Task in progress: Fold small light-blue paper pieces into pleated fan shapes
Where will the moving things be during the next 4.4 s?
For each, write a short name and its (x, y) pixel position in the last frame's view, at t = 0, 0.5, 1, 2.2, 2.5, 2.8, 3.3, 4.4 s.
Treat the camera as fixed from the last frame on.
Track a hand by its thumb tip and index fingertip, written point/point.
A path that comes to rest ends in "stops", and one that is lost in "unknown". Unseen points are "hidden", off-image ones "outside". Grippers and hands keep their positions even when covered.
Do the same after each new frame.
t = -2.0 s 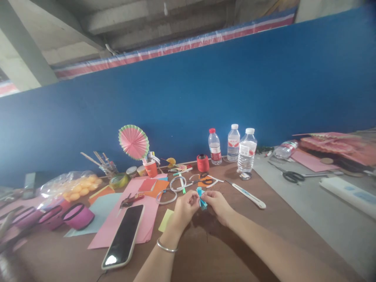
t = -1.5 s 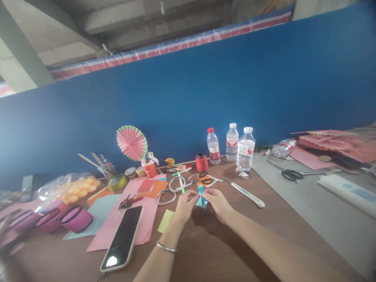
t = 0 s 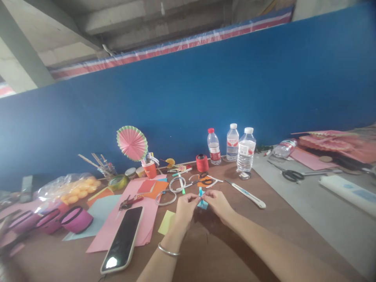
left hand: (201, 197)/(200, 200) (199, 196)/(198, 200) (198, 195)/(199, 199) (201, 217)/(203, 222) (197, 200)/(198, 204) (197, 197)/(197, 198) (197, 195)/(197, 199) (200, 198)/(201, 197)
right hand: (203, 196)/(203, 201) (203, 197)/(203, 199) (204, 198)/(204, 202) (206, 211)/(209, 214) (207, 206)/(205, 209) (206, 202)/(205, 206) (205, 200)/(204, 202) (203, 197)/(206, 200)

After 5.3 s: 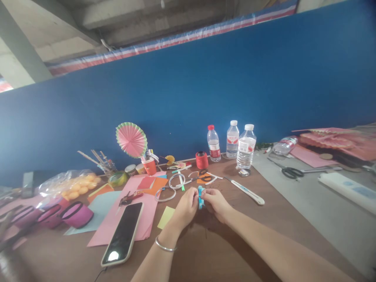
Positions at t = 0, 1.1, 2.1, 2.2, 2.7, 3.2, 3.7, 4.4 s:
small pleated light-blue paper: (200, 197) (199, 196) (199, 194) (198, 194) (199, 198) (200, 200) (208, 219) (197, 195)
left hand: (198, 195)/(198, 199) (197, 197)/(198, 197) (198, 192)/(197, 195) (197, 193)/(197, 196) (199, 195)/(203, 195) (201, 198)/(204, 204) (207, 218)/(208, 223) (196, 192)/(196, 197)
right hand: (201, 196)/(204, 198) (202, 196)/(204, 199) (202, 194)/(203, 196) (201, 194)/(203, 197) (203, 198)/(204, 203) (205, 199)/(206, 201) (209, 210)/(211, 213) (204, 199)/(204, 202)

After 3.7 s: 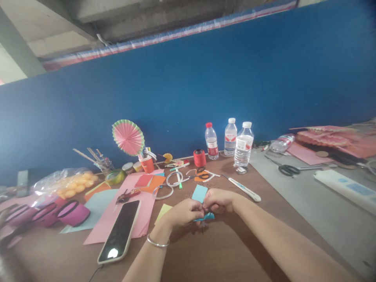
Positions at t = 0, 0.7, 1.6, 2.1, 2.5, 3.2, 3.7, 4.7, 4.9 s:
small pleated light-blue paper: (205, 216) (194, 193) (198, 190) stops
left hand: (203, 216)/(204, 221) (193, 190)/(194, 195) (194, 190)/(196, 193) (197, 192)/(198, 190) (197, 192)/(198, 192) (195, 192)/(196, 192) (196, 194)/(197, 194) (194, 192)/(194, 193) (194, 191)/(194, 192)
right hand: (206, 208)/(208, 210) (201, 197)/(201, 200) (200, 190)/(200, 192) (199, 188)/(204, 192) (199, 188)/(203, 191) (199, 189)/(203, 193) (199, 190)/(201, 194) (199, 189)/(200, 192) (198, 189)/(200, 191)

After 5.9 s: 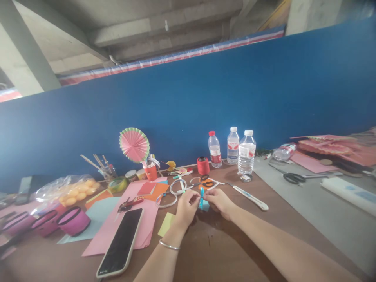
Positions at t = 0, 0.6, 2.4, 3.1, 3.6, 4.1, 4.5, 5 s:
small pleated light-blue paper: (202, 197) (204, 194) (198, 191) (200, 194) (205, 200) (210, 209) (202, 200) (199, 195)
left hand: (199, 198)/(200, 199) (201, 208)/(205, 195) unknown

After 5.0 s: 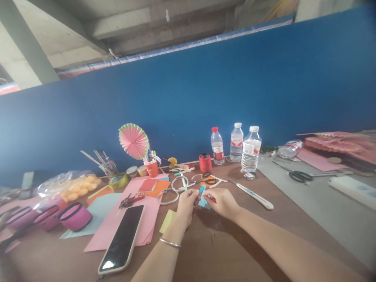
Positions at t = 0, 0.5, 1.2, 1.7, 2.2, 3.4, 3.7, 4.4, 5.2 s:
small pleated light-blue paper: (201, 193) (211, 207) (204, 197) (203, 195) (204, 193) (206, 190) (206, 191) stops
left hand: (199, 190)/(198, 198) (208, 204)/(205, 212) (202, 195)/(201, 202) (200, 192)/(200, 200) (200, 191)/(200, 198) (202, 192)/(204, 197) (202, 193)/(204, 195) stops

